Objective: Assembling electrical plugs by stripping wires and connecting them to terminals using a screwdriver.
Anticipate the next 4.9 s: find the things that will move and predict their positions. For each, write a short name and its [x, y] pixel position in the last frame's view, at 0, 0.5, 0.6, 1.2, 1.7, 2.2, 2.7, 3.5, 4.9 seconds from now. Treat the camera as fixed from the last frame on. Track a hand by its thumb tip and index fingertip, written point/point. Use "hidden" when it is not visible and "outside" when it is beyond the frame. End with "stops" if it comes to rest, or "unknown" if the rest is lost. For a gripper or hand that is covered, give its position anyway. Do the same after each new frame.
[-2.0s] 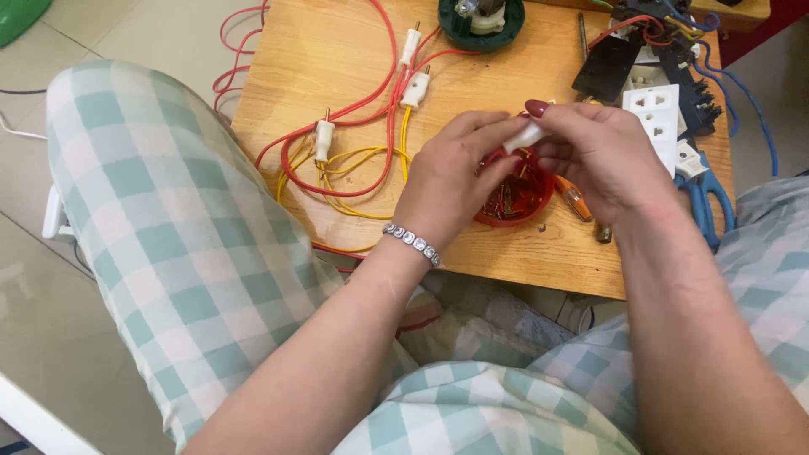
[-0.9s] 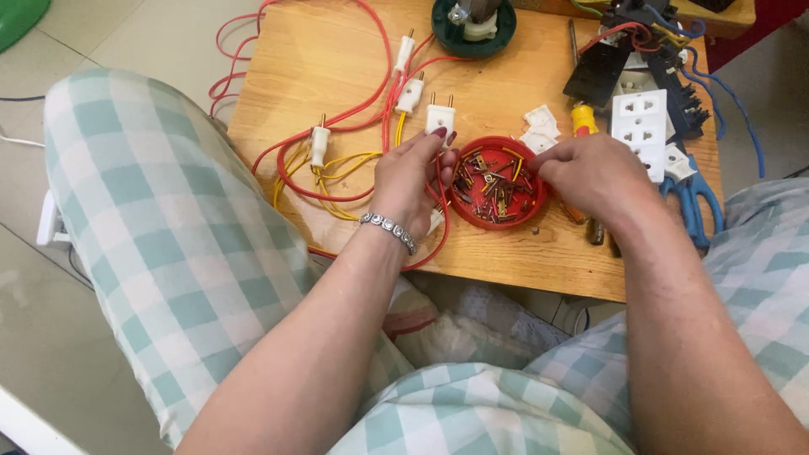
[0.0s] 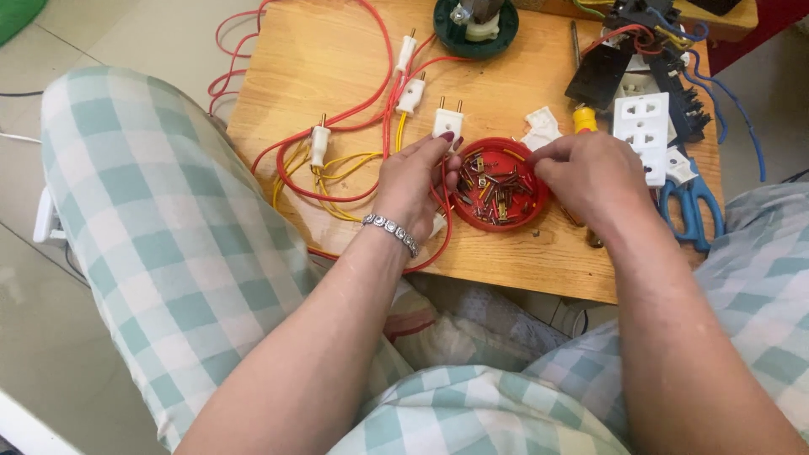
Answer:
white plug with red cord: [447, 124] [450, 125] [452, 124] [454, 127] [457, 129] [459, 128] [469, 130] [477, 135] [466, 130]
left hand: [448, 141]/[444, 139] [450, 140]/[446, 136] [453, 140]/[448, 138] [456, 141]/[451, 139] [458, 143]/[451, 143] [462, 141]/[454, 142] [468, 147]/[458, 145] [475, 156]/[469, 148] [458, 152]/[459, 140]
right hand: [545, 171]/[534, 165] [529, 167]/[524, 164] [526, 164]/[522, 165] [527, 162]/[522, 163] [532, 171]/[525, 168] [526, 170]/[521, 165] [507, 147]/[505, 139] [495, 150]/[499, 144] [574, 180]/[558, 175]

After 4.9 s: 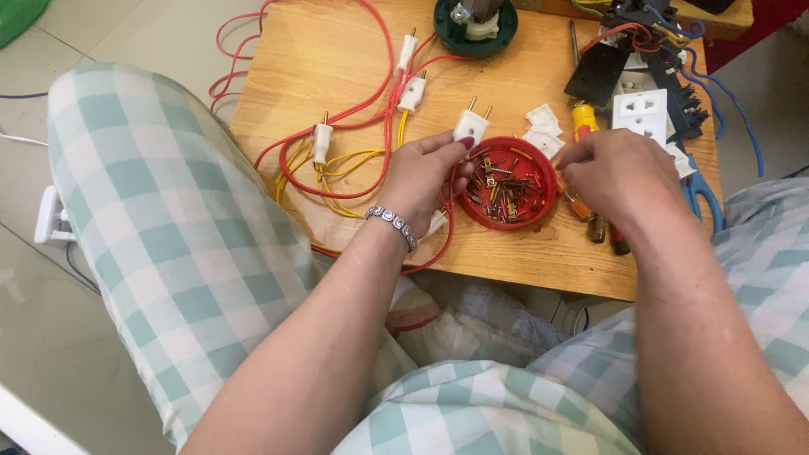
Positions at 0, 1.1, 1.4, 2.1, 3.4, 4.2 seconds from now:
orange tester screwdriver: [575, 201] [561, 163] [524, 161] [521, 156] [518, 162] [522, 163]
right hand: [579, 177]/[562, 172] [572, 178]/[564, 155] [536, 178]/[523, 146] [532, 176]/[519, 156] [531, 181]/[528, 164] [553, 170]/[538, 177]

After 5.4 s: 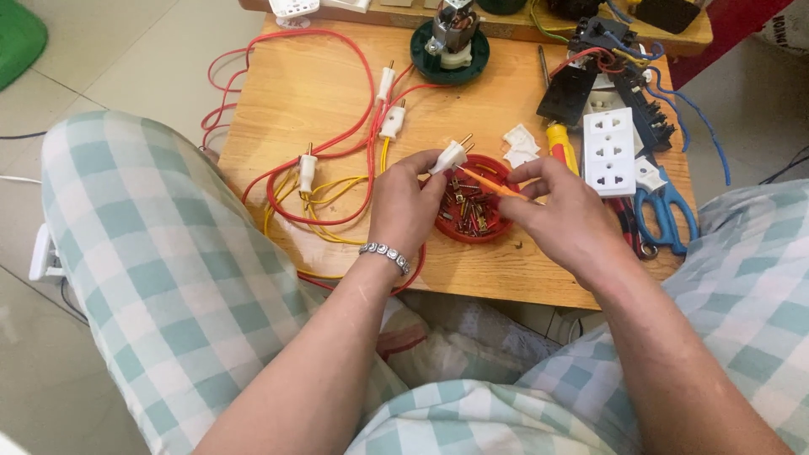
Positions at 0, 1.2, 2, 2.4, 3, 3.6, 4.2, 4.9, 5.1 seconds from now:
orange tester screwdriver: [498, 188] [500, 186] [492, 188] [481, 188] [489, 190] [497, 200] [481, 190] [489, 201] [492, 198]
right hand: [502, 206]/[516, 188] [511, 206]/[508, 187] [496, 202]/[494, 186] [500, 198]/[487, 192] [498, 203]/[487, 195] [504, 197]/[499, 196] [496, 211]/[483, 189] [492, 192]/[475, 193] [495, 189]/[494, 197]

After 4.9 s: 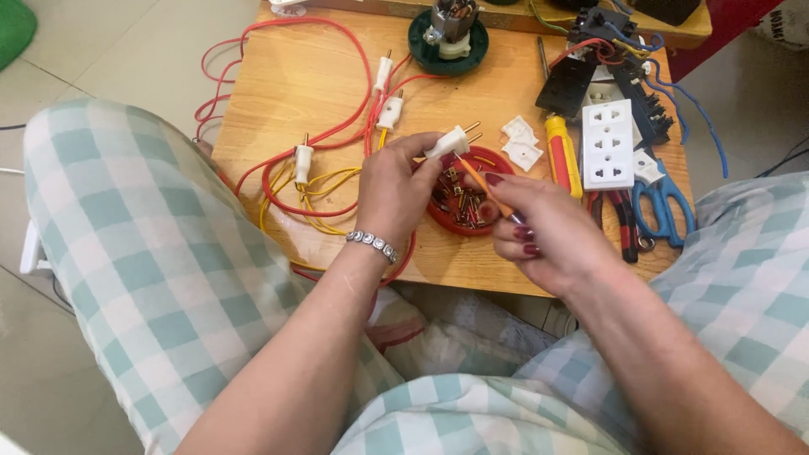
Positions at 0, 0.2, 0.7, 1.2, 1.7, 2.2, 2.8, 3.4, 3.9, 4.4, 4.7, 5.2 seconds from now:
white plug with red cord: [450, 143] [453, 145] [455, 150] [455, 150] [455, 145] [414, 125] [314, 103] [333, 111] [309, 119] [345, 80] [388, 74] [410, 94]
orange tester screwdriver: [488, 192] [490, 189] [476, 176] [476, 172] [483, 178] [474, 172] [488, 173] [430, 215] [376, 249] [442, 154] [448, 141] [448, 123]
white plug with red cord: hidden hidden hidden hidden hidden [380, 245] [380, 245] [380, 245] [346, 268] [408, 159] [416, 153] [410, 125]
red cable: [319, 166] [317, 165] [319, 165] [320, 158] [321, 162] [299, 168] [250, 205] [235, 209] [211, 216] [228, 185] [251, 178] [270, 168]
left hand: [437, 164]/[443, 137] [439, 166]/[447, 140] [443, 172]/[450, 147] [449, 175]/[453, 151] [443, 172]/[450, 146] [420, 143]/[407, 131] [329, 157]/[294, 92] [334, 139]/[324, 99] [301, 142]/[298, 100] [376, 139]/[376, 90] [410, 163]/[386, 95] [401, 159]/[407, 144]
right hand: [491, 184]/[474, 185] [494, 180]/[493, 189] [492, 191]/[469, 195] [490, 185]/[478, 206] [488, 172]/[482, 184] [475, 177]/[470, 183] [498, 180]/[477, 178] [409, 234]/[400, 219] [378, 271]/[371, 252] [435, 167]/[439, 162] [439, 156]/[445, 145] [435, 133]/[443, 120]

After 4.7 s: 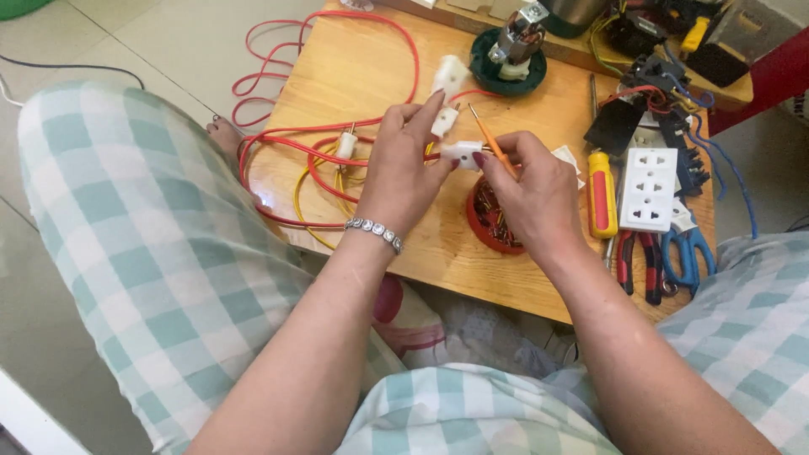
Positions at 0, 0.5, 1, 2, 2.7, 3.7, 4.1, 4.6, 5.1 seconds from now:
white plug with red cord: [451, 73] [470, 96] [489, 119] stops
orange tester screwdriver: [496, 148] [495, 130] [529, 140] [485, 133] [487, 135] [485, 141] [505, 154] [541, 149] [510, 157]
white plug with red cord: [463, 154] [460, 127] [453, 138] stops
red cable: [301, 154] [318, 147] [340, 154] [345, 148] stops
left hand: [452, 163]/[442, 93] [444, 157]/[452, 144] [478, 152]/[489, 172] [502, 141]/[494, 137] [499, 144]/[496, 141] [498, 142]/[494, 158] [504, 186]/[503, 166] [503, 176]/[487, 166] [412, 185]/[409, 179]
right hand: [484, 161]/[491, 151] [481, 137]/[490, 126] [544, 129]/[539, 111] [539, 148]/[518, 188] [536, 153]/[523, 188] [538, 148]/[523, 186] [508, 150]/[505, 160] [545, 144]/[540, 140] [494, 183]/[492, 171]

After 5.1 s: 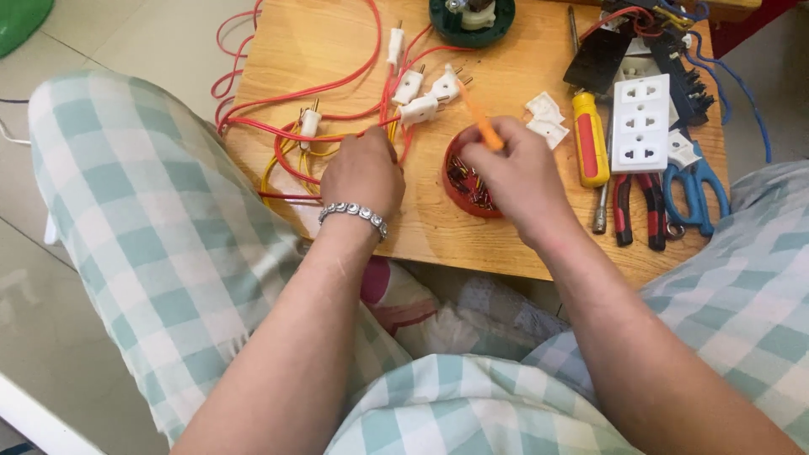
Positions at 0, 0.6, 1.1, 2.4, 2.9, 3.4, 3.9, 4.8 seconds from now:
white plug with red cord: [445, 86] [399, 53] [388, 37] [407, 62] hidden hidden hidden hidden
orange tester screwdriver: [482, 123] [406, 167] [423, 161] [496, 133] [529, 110] [499, 120] [475, 137] [537, 107]
white plug with red cord: [418, 110] [394, 64] [388, 53] [395, 85] stops
white plug with yellow cord: [407, 86] [407, 86] [407, 86] [433, 57] [416, 53] [403, 54] [395, 56] [397, 58]
white plug with yellow cord: [308, 125] [308, 125] hidden [343, 141] [333, 130] hidden hidden [339, 149]
yellow cable: [297, 164] [297, 164] [396, 153] [449, 165] [456, 165] [431, 168] [438, 161] [475, 124]
red cable: [310, 139] [295, 117] [290, 107] [291, 132] stops
left hand: [389, 168]/[386, 162] [378, 126]/[376, 110] [382, 121]/[380, 109] [450, 186]/[435, 173] [393, 86]/[403, 74] [317, 73]/[329, 64] [300, 81]/[310, 78] [462, 120]/[462, 118]
right hand: [468, 152]/[466, 140] [401, 182]/[386, 177] [387, 183]/[399, 171] [473, 108]/[470, 109] [501, 114]/[505, 105] [488, 132]/[483, 140] [470, 150]/[439, 150] [559, 89]/[497, 60]

